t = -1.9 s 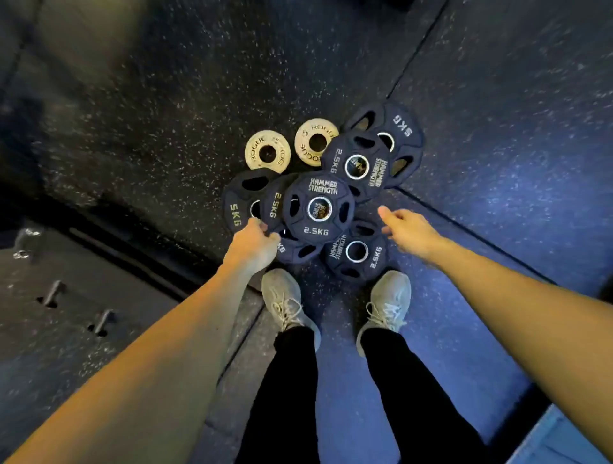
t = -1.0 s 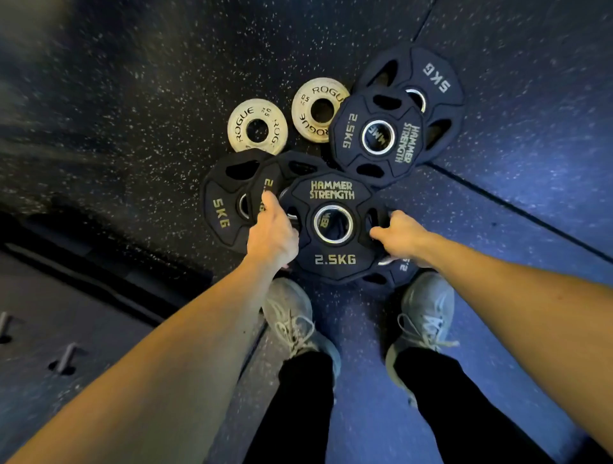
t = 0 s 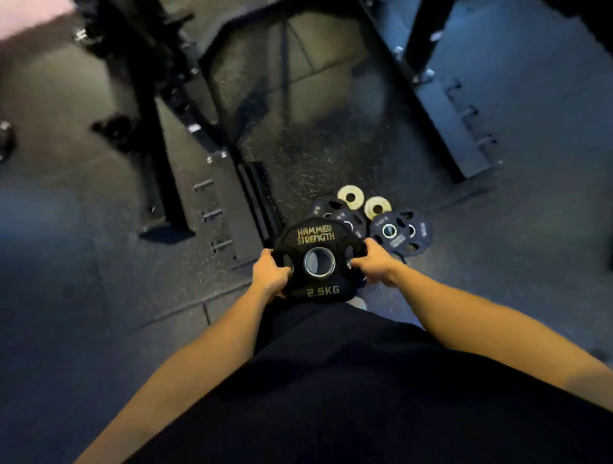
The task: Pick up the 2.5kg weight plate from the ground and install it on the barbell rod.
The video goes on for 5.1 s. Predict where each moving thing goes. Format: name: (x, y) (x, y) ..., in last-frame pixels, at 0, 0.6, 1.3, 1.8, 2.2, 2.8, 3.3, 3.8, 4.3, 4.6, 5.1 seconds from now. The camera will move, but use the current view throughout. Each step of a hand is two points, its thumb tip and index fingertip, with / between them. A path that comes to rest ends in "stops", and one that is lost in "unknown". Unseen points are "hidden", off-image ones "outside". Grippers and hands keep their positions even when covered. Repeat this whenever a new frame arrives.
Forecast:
black 2.5kg weight plate: (319, 261) (197, 338) (19, 323) outside outside outside outside outside outside outside outside
left hand: (286, 274)/(276, 261) (170, 378)/(160, 377) outside outside outside outside outside outside outside outside outside
right hand: (347, 266)/(352, 254) (215, 314)/(214, 305) (46, 295)/(53, 287) outside outside outside outside outside outside outside outside

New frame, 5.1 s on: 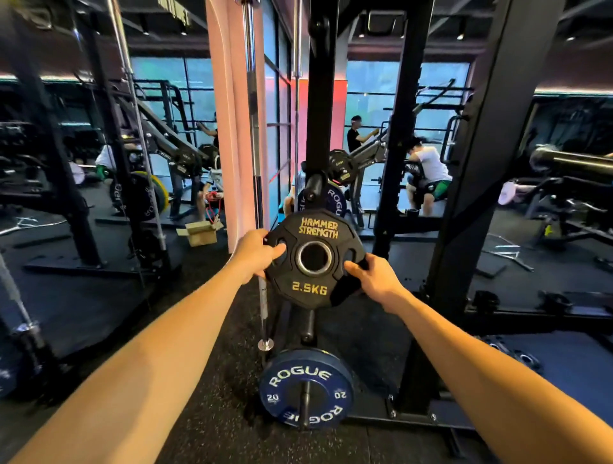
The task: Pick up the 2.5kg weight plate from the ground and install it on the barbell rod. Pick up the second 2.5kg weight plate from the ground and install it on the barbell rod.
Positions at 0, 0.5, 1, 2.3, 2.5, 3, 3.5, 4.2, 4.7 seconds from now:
black 2.5kg weight plate: (314, 258) (313, 192) (313, 192) (317, 182) (317, 182) hidden hidden hidden hidden
left hand: (285, 245)/(281, 241) (287, 182)/(285, 181) (290, 185)/(288, 180) (310, 239)/(304, 245) (329, 291)/(325, 298) (387, 463)/(378, 456) outside outside outside
right hand: (345, 261)/(348, 264) (339, 194)/(341, 198) (335, 198)/(339, 198) (347, 242)/(355, 254) (365, 298)/(372, 308) outside outside outside outside

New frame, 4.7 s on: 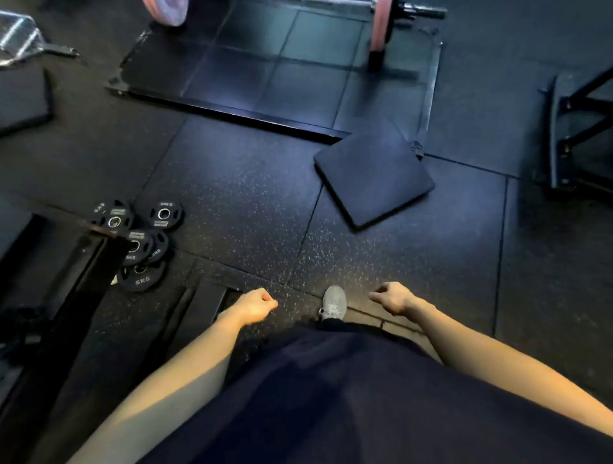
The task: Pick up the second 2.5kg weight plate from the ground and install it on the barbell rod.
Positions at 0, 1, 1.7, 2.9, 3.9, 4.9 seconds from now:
black 2.5kg weight plate: (134, 246) (134, 246) (134, 246) (140, 247) (47, 159) (205, 162)
left hand: (275, 294)/(271, 298) (136, 141)/(140, 154) (68, 179)/(78, 184) (132, 257)/(139, 266) (38, 174)/(59, 186) (228, 155)/(236, 159)
right hand: (366, 288)/(371, 293) (185, 98)/(191, 99) (74, 114)/(82, 111) (128, 238)/(138, 235) (10, 144)/(33, 147) (175, 164)/(172, 185)

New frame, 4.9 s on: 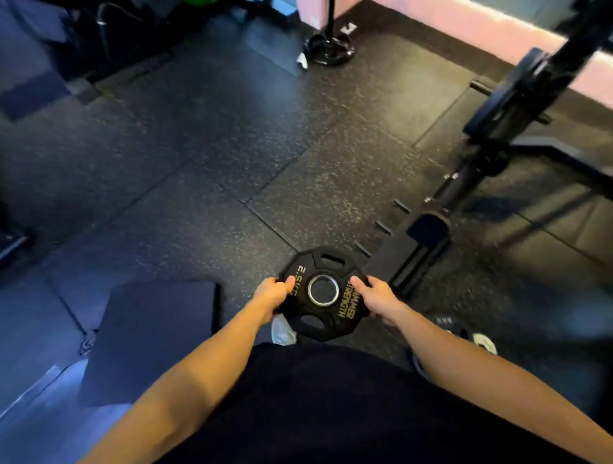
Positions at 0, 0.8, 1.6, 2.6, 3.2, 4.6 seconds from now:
black 2.5kg weight plate: (323, 291) (291, 117) (313, 2) outside outside outside
left hand: (293, 277)/(288, 287) (268, 104)/(266, 116) outside outside outside outside
right hand: (351, 274)/(364, 276) (311, 98)/(313, 109) outside outside outside outside

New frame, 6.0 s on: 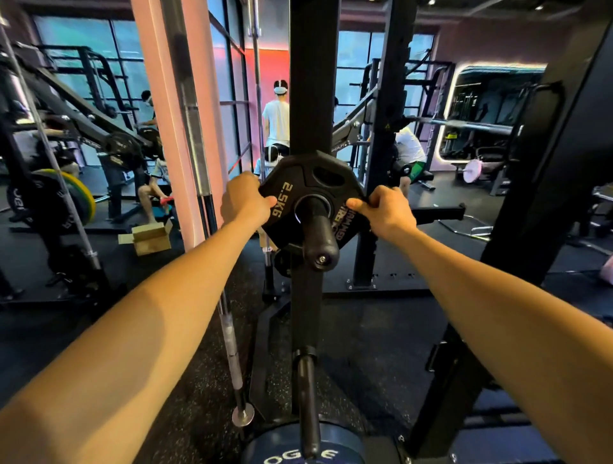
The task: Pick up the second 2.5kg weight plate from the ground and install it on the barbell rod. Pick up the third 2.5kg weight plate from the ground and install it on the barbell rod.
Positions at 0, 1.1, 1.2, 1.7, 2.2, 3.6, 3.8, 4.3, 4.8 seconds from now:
left hand: (272, 195)/(255, 187) outside outside outside outside outside outside outside outside
right hand: (347, 197)/(369, 209) outside outside unknown

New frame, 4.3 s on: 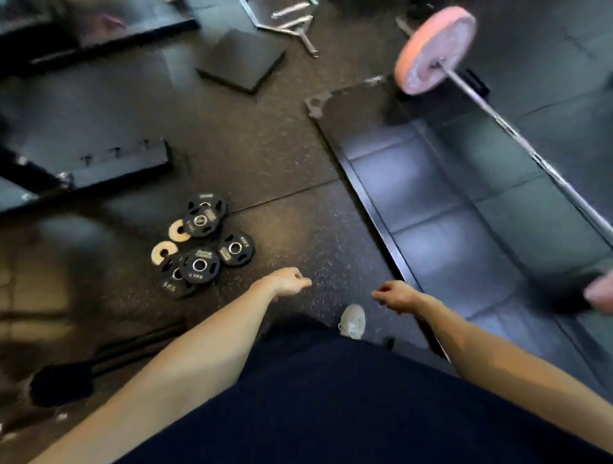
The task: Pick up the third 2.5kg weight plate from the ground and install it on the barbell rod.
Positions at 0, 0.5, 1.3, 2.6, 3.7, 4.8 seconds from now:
black 2.5kg weight plate: (199, 265) (199, 265) (199, 265) (199, 259) (147, 198) (235, 453)
left hand: (309, 276)/(299, 279) (224, 222)/(225, 233) (149, 225)/(156, 234) (197, 271)/(195, 273) (147, 217)/(150, 223) outside
right hand: (369, 286)/(379, 295) (275, 189)/(283, 193) (175, 163)/(185, 165) (195, 248)/(201, 247) (133, 181)/(149, 182) outside/(197, 446)

